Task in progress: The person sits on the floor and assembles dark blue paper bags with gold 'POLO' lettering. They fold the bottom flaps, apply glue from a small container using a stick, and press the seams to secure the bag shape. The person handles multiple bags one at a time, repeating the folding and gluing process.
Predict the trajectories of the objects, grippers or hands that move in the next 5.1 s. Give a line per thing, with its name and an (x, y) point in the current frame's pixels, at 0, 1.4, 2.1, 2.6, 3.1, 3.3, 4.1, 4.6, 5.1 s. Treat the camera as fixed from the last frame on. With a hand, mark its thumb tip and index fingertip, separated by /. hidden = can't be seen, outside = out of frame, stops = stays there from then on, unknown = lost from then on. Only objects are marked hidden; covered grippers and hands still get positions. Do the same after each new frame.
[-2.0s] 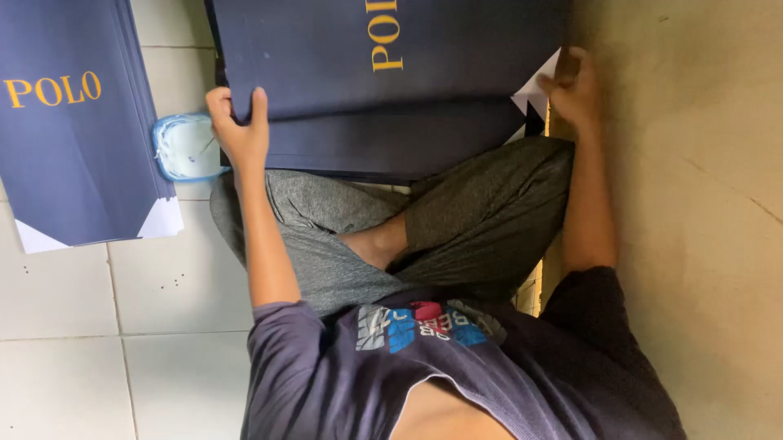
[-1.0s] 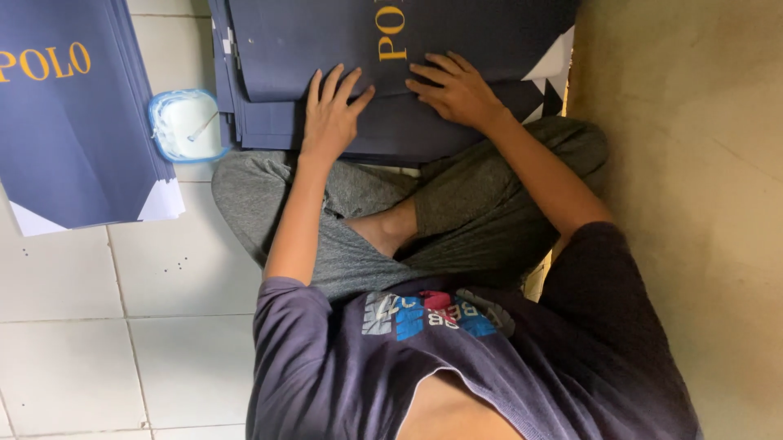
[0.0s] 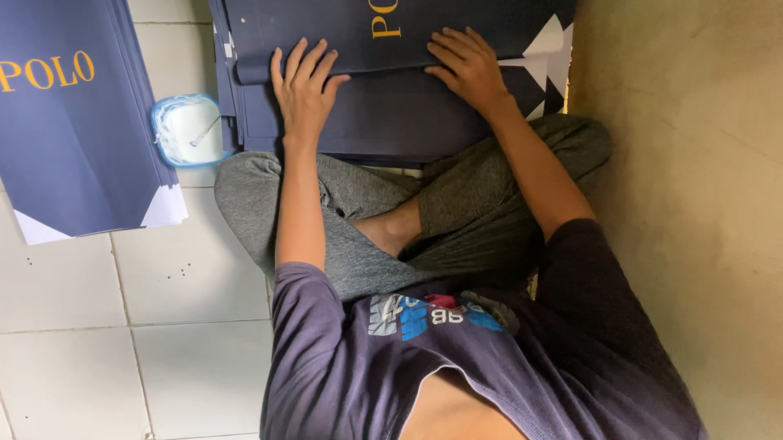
dark blue POLO paper bag: (389, 27) (375, 28) (368, 32) (366, 55) (366, 57) (369, 59) (373, 64) (369, 63) (348, 53)
left hand: (348, 70)/(335, 52) (313, 60)/(313, 58) (298, 59)/(310, 71) (313, 98)/(319, 102) (317, 90)/(319, 74) (323, 92)/(316, 77) (325, 94)/(322, 83) (329, 90)/(319, 84) (287, 70)/(305, 70)
right hand: (424, 66)/(426, 45) (446, 46)/(446, 48) (443, 54)/(446, 51) (427, 110)/(419, 102) (441, 116)/(434, 105) (462, 117)/(452, 104) (376, 118)/(365, 107) (462, 113)/(444, 104) (449, 108)/(436, 95)

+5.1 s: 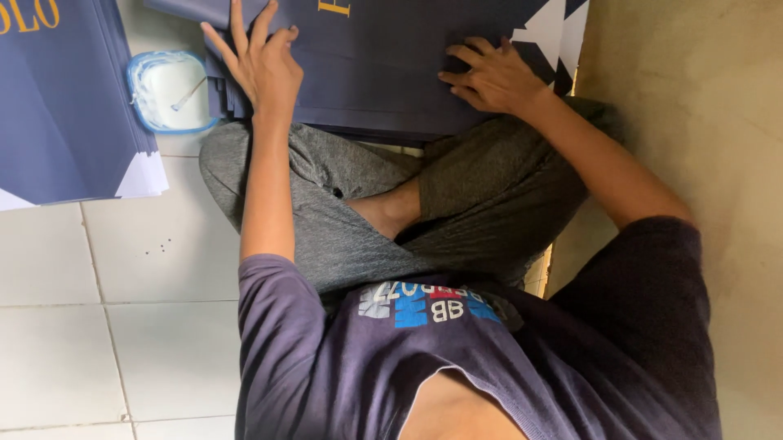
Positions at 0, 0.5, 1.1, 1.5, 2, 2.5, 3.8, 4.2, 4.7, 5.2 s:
dark blue POLO paper bag: (349, 22) (355, 13) (417, 26) (409, 27) (415, 27) (415, 31) (407, 22) (410, 25) (410, 13) outside
left hand: (281, 36)/(301, 38) (305, 37)/(286, 21) (287, 82)/(268, 51) (288, 81)/(282, 71) (287, 83)/(281, 75) (287, 86)/(291, 74) (262, 75)/(283, 65) (296, 89)/(295, 47) (376, 91)/(370, 67) (416, 125)/(404, 110)
right hand: (453, 90)/(440, 75) (531, 78)/(534, 74) (363, 90)/(347, 81) (310, 92)/(302, 89) (362, 96)/(355, 88) (430, 90)/(418, 78) (377, 102)/(364, 88) (530, 98)/(525, 52) (475, 75)/(472, 53) (446, 64)/(434, 52)

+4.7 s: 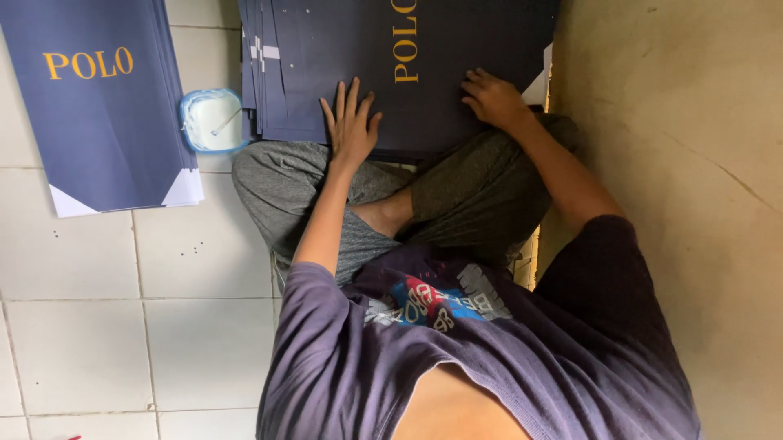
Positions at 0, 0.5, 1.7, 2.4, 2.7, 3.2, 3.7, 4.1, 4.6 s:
dark blue POLO paper bag: (406, 51) (400, 30) (396, 43) (380, 58) (376, 56) (380, 43) (330, 41) (369, 37) (398, 29)
left hand: (379, 113)/(374, 94) (413, 141)/(403, 129) (292, 90)/(280, 75) (272, 100)/(264, 89) (263, 95)/(255, 87) (337, 54)/(328, 44) (356, 142)/(368, 94) (325, 124)/(353, 109) (322, 61)/(337, 67)
right hand: (463, 100)/(460, 81) (437, 91)/(427, 81) (316, 94)/(298, 82) (471, 40)/(456, 21) (459, 23)/(460, 17) (491, 16)/(485, 24) (379, 100)/(381, 107) (444, 76)/(435, 54) (442, 69)/(451, 59)

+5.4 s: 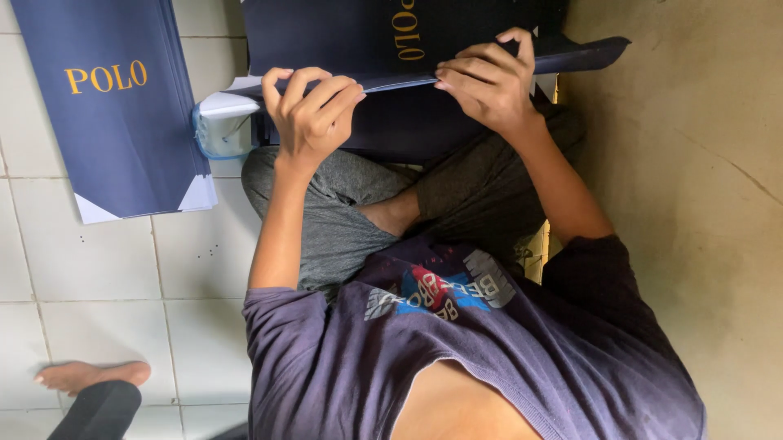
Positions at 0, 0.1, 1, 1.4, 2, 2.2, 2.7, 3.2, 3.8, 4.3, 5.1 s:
dark blue POLO paper bag: (410, 43) (413, 50) (410, 57) (406, 59) (407, 56) (409, 59) (408, 58) (409, 56) (412, 56) (420, 60) (419, 58)
left hand: (354, 78)/(358, 95) (359, 82)/(359, 101) (372, 90)/(388, 97) (367, 95)/(362, 91) (299, 98)/(299, 104) (307, 101)/(311, 111) (334, 108)/(324, 97) (321, 103)/(322, 121) (307, 106)/(304, 105) (315, 108)/(312, 107) (326, 120)/(303, 83)
right hand: (435, 74)/(436, 80) (439, 70)/(438, 77) (402, 93)/(401, 96) (414, 88)/(410, 92) (377, 98)/(382, 79) (342, 108)/(347, 99) (340, 104)/(344, 105) (339, 109)/(336, 100) (353, 99)/(355, 99) (340, 102)/(346, 103) (350, 108)/(350, 110)

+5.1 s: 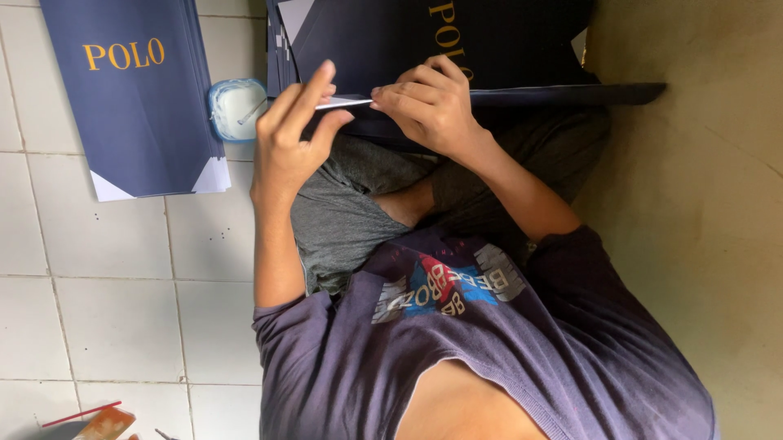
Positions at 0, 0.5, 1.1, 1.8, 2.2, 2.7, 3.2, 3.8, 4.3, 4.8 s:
dark blue POLO paper bag: (448, 46) (448, 50) (450, 50) (443, 51) (445, 47) (442, 46) (443, 46) (443, 46) (441, 49) (448, 63)
left hand: (348, 108)/(328, 68) (326, 100)/(330, 97) (346, 111)/(319, 92) (330, 102)/(316, 73) (336, 102)/(328, 76) (340, 96)/(334, 80) (335, 93)/(334, 80) (336, 93)/(333, 86) (340, 97)/(336, 97) (292, 115)/(314, 121)
right hand: (374, 96)/(374, 98) (414, 101)/(414, 95) (442, 84)/(432, 89) (439, 95)/(430, 101) (427, 98)/(437, 88) (433, 90)/(445, 78) (434, 91)/(451, 77) (436, 89)/(452, 77) (432, 100)/(450, 87) (408, 141)/(403, 138)

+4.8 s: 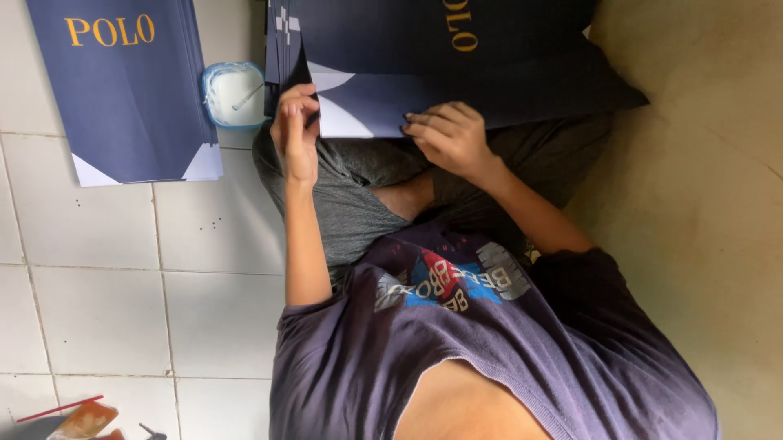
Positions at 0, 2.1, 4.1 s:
dark blue POLO paper bag: (455, 55) (465, 22) outside
right hand: (412, 133)/(406, 131) (419, 87)/(405, 72) (359, 72)/(337, 60)

